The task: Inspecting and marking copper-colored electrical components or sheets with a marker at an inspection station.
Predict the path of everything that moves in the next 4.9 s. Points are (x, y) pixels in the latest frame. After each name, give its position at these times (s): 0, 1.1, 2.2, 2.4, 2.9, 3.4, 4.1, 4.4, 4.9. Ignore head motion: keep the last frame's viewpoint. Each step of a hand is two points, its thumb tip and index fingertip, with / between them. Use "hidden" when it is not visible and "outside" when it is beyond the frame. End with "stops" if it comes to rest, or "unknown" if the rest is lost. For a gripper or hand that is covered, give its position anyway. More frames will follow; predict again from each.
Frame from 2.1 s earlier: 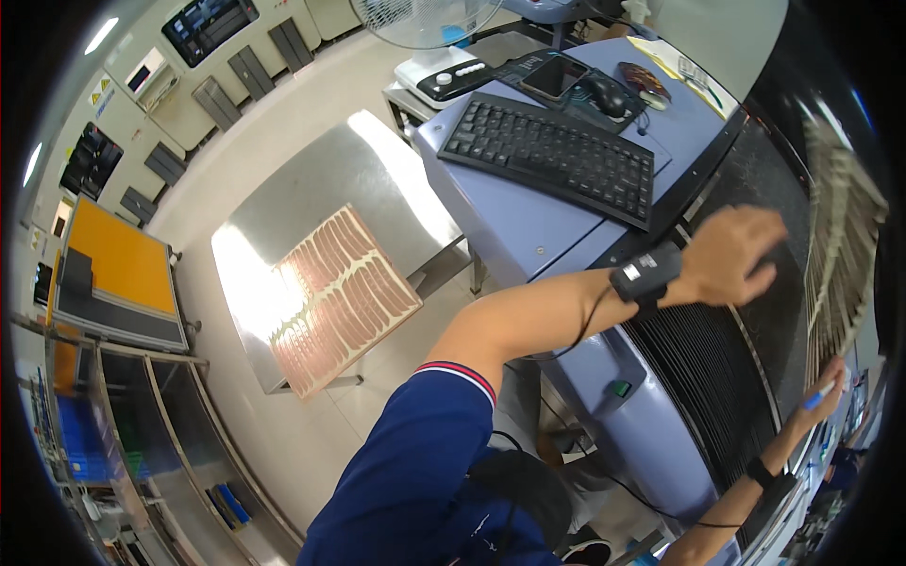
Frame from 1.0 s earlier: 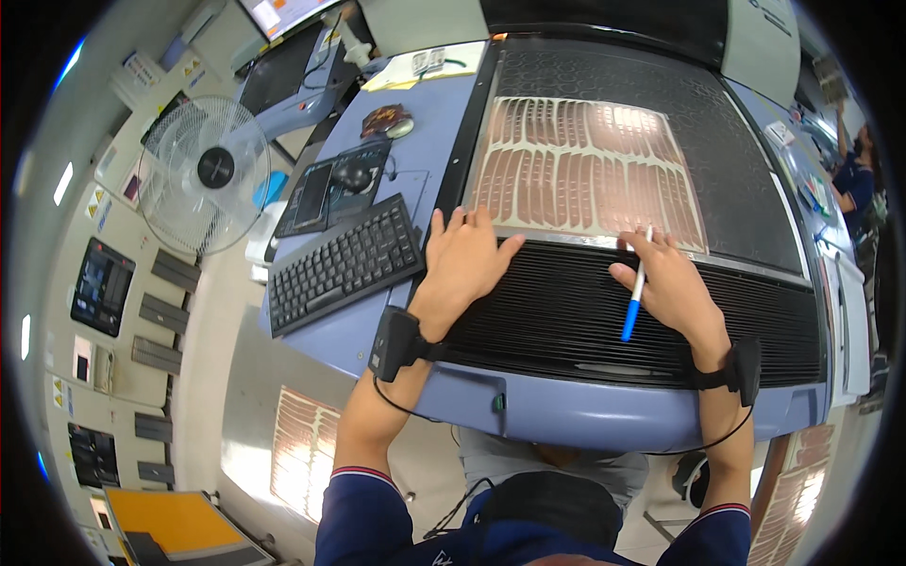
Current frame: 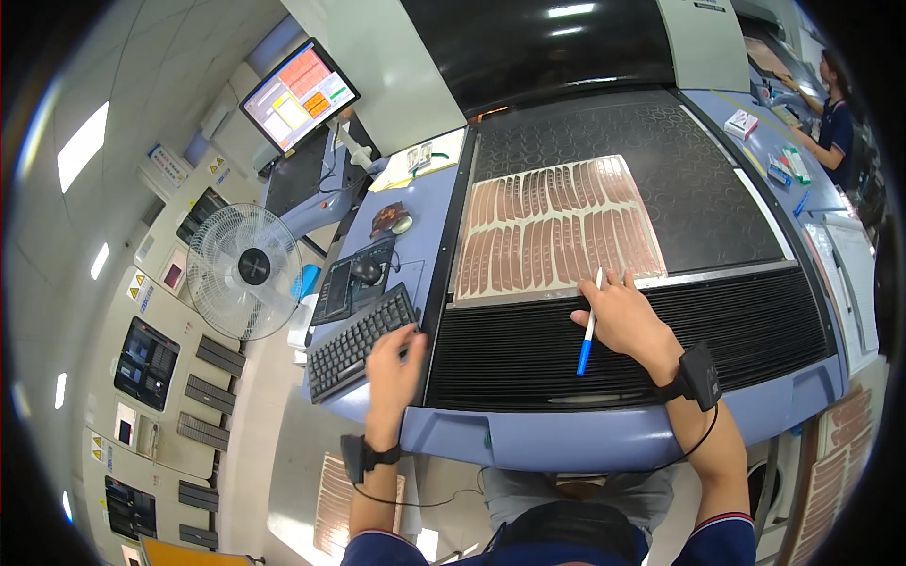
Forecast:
white marker with blue cap: (590, 323) (550, 351) (595, 337) (606, 330) (597, 338) (556, 354) (547, 349) (551, 352) (579, 349)
left hand: (419, 337)/(411, 327) (515, 319)/(514, 308) (550, 309)/(545, 304) (557, 312)/(549, 306) (554, 312)/(547, 308) (531, 324)/(528, 316) (525, 323)/(522, 315) (530, 323)/(527, 316) (551, 321)/(549, 311)
right hand: (580, 316)/(590, 290) (536, 337)/(533, 323) (568, 314)/(558, 294) (576, 310)/(568, 295) (570, 318)/(563, 301) (544, 339)/(548, 326) (535, 334)/(551, 330) (542, 336)/(555, 333) (566, 332)/(566, 323)

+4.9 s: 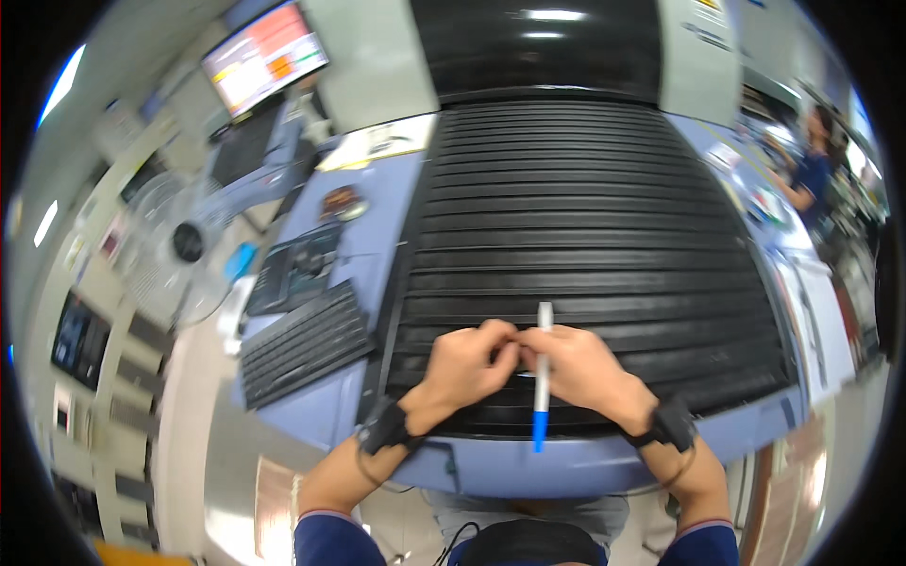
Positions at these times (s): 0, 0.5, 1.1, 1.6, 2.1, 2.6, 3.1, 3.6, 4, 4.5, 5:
white marker with blue cap: (542, 376) (537, 375) (526, 377) (515, 378) (516, 378) (519, 374) (535, 370) (580, 325) (611, 288) (646, 499) (660, 425)
copper patterned sheet: hidden hidden hidden hidden hidden hidden (526, 116) (526, 116) (505, 232) (393, 410) (454, 385)
left hand: (511, 345)/(510, 334) (506, 347)/(500, 339) (498, 344)/(493, 336) (486, 343)/(482, 334) (486, 344)/(481, 337) (488, 342)/(483, 335) (486, 330)/(478, 327) (442, 287)/(408, 258) (440, 270)/(411, 253) (412, 443)/(372, 399) (327, 469)/(307, 434)
right hand: (528, 358)/(529, 348) (521, 354)/(519, 344) (513, 356)/(512, 345) (503, 358)/(506, 346) (507, 361)/(507, 347) (509, 355)/(511, 344) (523, 353)/(516, 334) (565, 296)/(561, 281) (589, 277)/(589, 251) (624, 462)/(646, 366) (606, 422)/(601, 413)

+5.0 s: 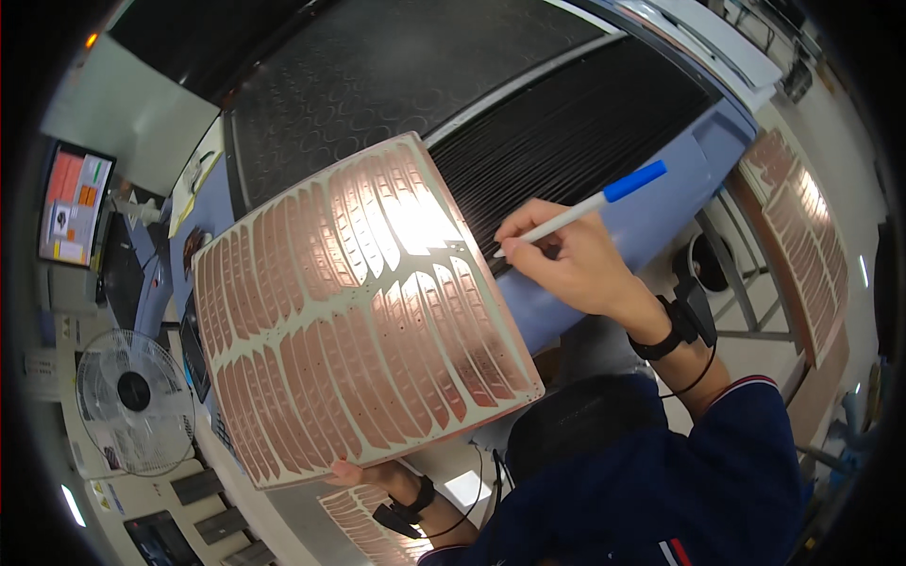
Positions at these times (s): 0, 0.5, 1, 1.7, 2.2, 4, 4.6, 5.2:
white marker with blue cap: (580, 209) (566, 253) (575, 262) (611, 211) (622, 179) (784, 316) (865, 312) (711, 105)
copper patterned sheet: (354, 311) (359, 317) (359, 317) (302, 376) (334, 560) hidden hidden (299, 552)
copper patterned sheet: (807, 255) (807, 255) (807, 255) (807, 255) hidden (811, 251) hidden outside
left hand: (321, 466)/(296, 447) (324, 480)/(304, 448) (327, 476)/(310, 449) (313, 516)/(293, 487) outside/(414, 562) (339, 438)/(313, 427) (313, 445)/(298, 418) (317, 447)/(305, 418)
right hand: (511, 243)/(502, 237) (493, 271)/(498, 273) (499, 279)/(506, 278) (553, 226)/(556, 229) (578, 194)/(579, 199) (802, 312)/(808, 287) (864, 223)/(860, 207) outside

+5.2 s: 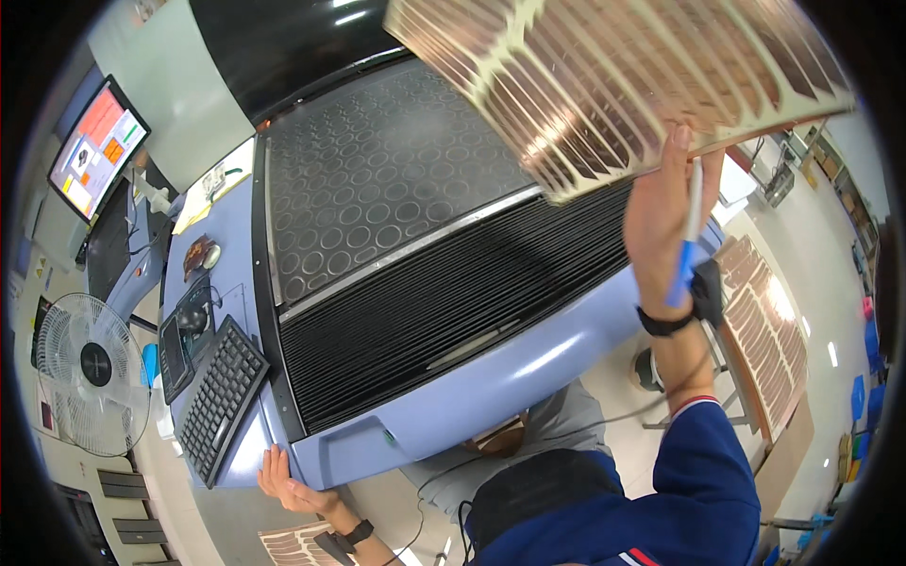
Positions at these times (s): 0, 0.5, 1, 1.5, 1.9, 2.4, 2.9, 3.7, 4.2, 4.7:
white marker with blue cap: (689, 231) (385, 292) (382, 293) (375, 302) (395, 326) (398, 333) stops
copper patterned sheet: (609, 71) (364, 204) (368, 195) (360, 176) (360, 176) hidden hidden hidden hidden hidden
left hand: (289, 478)/(279, 448) (296, 480)/(288, 451) (220, 447)/(208, 440) (340, 284)/(328, 260) (354, 308)/(354, 289) (359, 316)/(352, 310) (364, 316)/(359, 311) stops
right hand: (669, 130)/(661, 128) (364, 303)/(359, 262) (367, 308)/(358, 266) (356, 284)/(350, 272) (378, 314)/(374, 300) (384, 321)/(378, 307) (389, 323)/(386, 312) stops

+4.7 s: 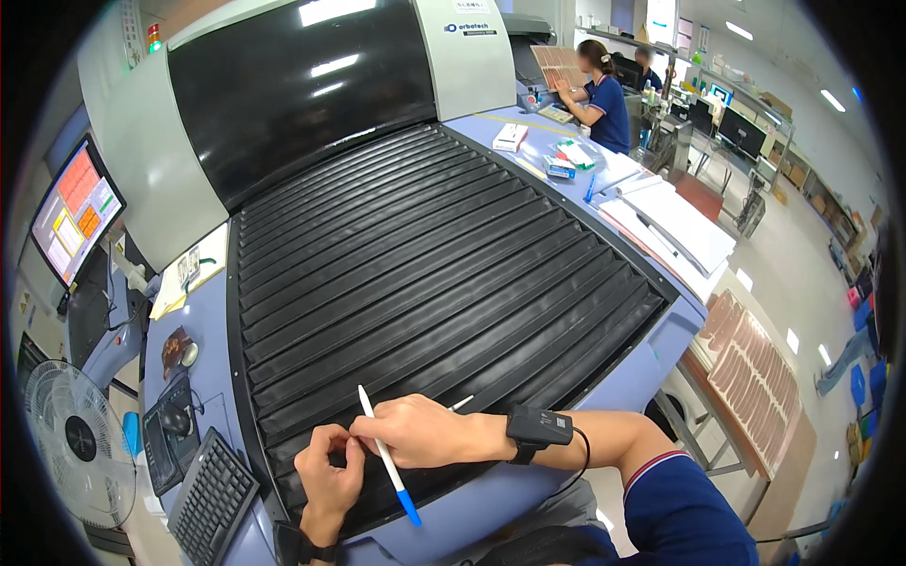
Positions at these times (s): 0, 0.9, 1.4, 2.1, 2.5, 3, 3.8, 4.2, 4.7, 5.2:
white marker with blue cap: (388, 456) (386, 453) (386, 454) (383, 455) (392, 452) (390, 455) (395, 451) (393, 453) (399, 396) (414, 347)
copper patterned sheet: (302, 211) (302, 211) (302, 211) (302, 211) (302, 211) (302, 211) (302, 211) (302, 211) (302, 211) (346, 294)
left hand: (353, 438)/(346, 437) (347, 432)/(341, 428) (347, 433)/(340, 431) (343, 433)/(337, 430) (355, 432)/(348, 426) (354, 436)/(346, 429) (358, 432)/(350, 426) (355, 433)/(348, 428) (298, 403)/(291, 405) (294, 404)/(267, 387)
right hand: (372, 446)/(376, 438) (375, 442)/(375, 435) (373, 443)/(374, 436) (369, 445)/(370, 435) (376, 440)/(374, 431) (372, 445)/(370, 436) (378, 440)/(374, 433) (375, 440)/(370, 433) (376, 378)/(364, 365) (397, 338)/(392, 312)

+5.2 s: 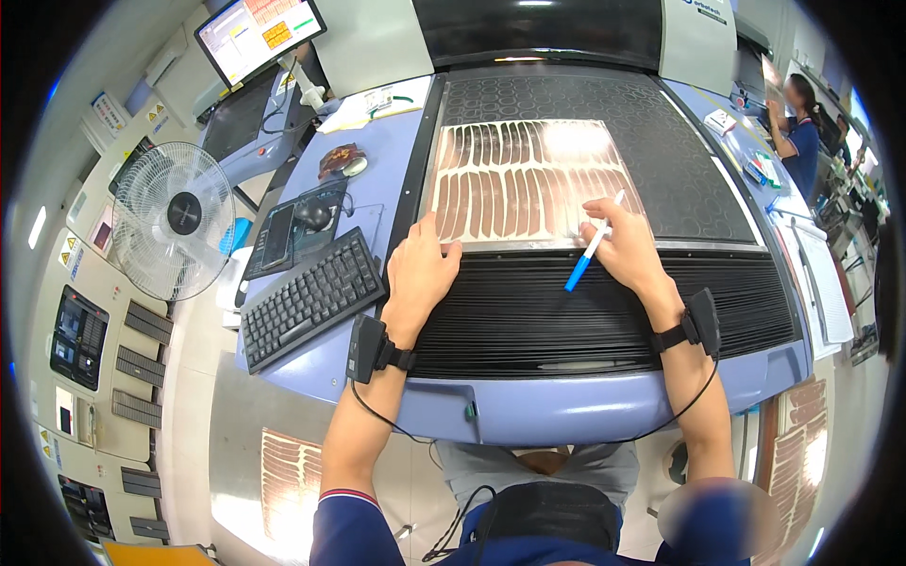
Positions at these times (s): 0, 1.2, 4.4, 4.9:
white marker with blue cap: (595, 242) (591, 265) (562, 255) (587, 261)
left hand: (453, 242)/(433, 217) (471, 253)/(446, 230) unknown
right hand: (585, 226)/(589, 203) (579, 247)/(593, 228) (546, 234)/(547, 216) (573, 240)/(575, 221)

